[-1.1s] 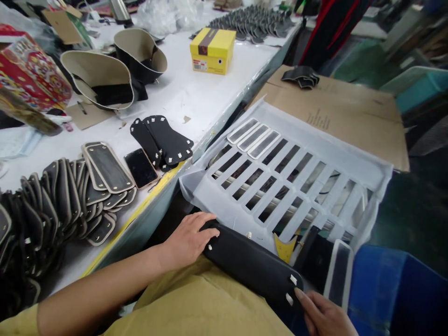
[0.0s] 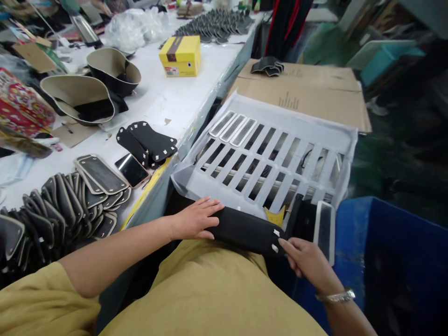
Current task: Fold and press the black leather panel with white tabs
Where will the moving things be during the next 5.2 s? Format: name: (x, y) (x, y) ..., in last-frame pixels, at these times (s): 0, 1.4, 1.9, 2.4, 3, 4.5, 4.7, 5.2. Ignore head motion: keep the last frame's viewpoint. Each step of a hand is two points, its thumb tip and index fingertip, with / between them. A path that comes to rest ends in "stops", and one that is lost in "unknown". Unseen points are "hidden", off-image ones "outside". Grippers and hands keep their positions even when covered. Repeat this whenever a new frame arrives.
left hand: (212, 237)/(213, 225) (266, 255)/(274, 239) (269, 256)/(284, 238) (272, 258)/(290, 247) (273, 256)/(291, 249) (252, 245)/(259, 227) (244, 242)/(255, 223) (237, 242)/(248, 222)
right hand: (279, 240)/(288, 257) (289, 242)/(294, 257) (290, 244)/(294, 257) (303, 249)/(295, 260) (295, 250)/(290, 264) (272, 252)/(273, 222) (269, 250)/(270, 223) (269, 254)/(269, 225)

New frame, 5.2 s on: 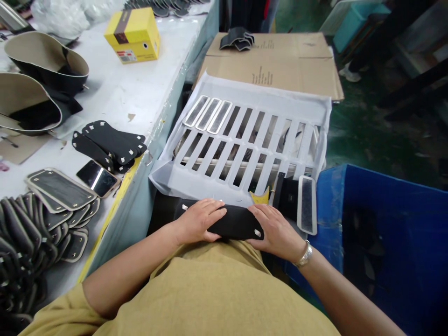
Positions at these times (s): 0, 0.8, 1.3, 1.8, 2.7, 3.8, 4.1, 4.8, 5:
black leather panel with white tabs: (221, 220) (217, 218) (219, 218) (220, 217) (219, 222) (213, 221) (211, 220) (211, 215) (211, 214)
left hand: (217, 234)/(225, 212) (216, 237)/(224, 215) (219, 233)/(226, 212) (219, 229)/(224, 208) (219, 239)/(226, 224) (169, 212)/(166, 224) (170, 213)/(167, 225) stops
right hand: (250, 239)/(248, 210) (237, 239)/(236, 206) (239, 235)/(238, 207) (239, 233)/(238, 207) (238, 240)/(229, 225) (198, 241)/(192, 216) (190, 227)/(190, 200) (189, 225)/(189, 204) (189, 225)/(188, 205)

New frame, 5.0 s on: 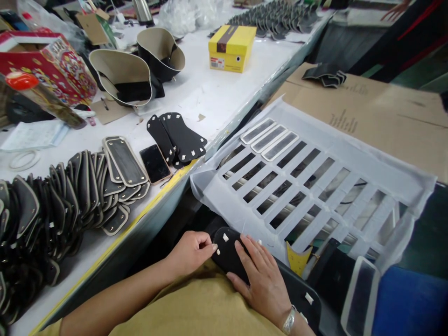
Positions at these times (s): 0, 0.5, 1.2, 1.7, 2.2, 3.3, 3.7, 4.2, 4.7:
black leather panel with white tabs: (265, 275) (262, 278) (256, 282) (257, 275) (252, 269) (257, 279) (256, 280) (248, 272) (266, 287)
left hand: (216, 246)/(207, 256) (214, 243)/(204, 249) (218, 261)/(216, 229) (223, 272)/(217, 225) (219, 249)/(216, 223) (219, 244)/(218, 245) (217, 244)/(219, 244) (223, 242)/(216, 242) (278, 306)/(279, 288)
right hand: (232, 271)/(236, 244) (224, 279)/(226, 245) (217, 288)/(218, 253) (250, 301)/(265, 268) (231, 259)/(227, 240) (253, 268)/(252, 246) (235, 253)/(239, 251) (247, 240)/(248, 233) (331, 335)/(309, 306)

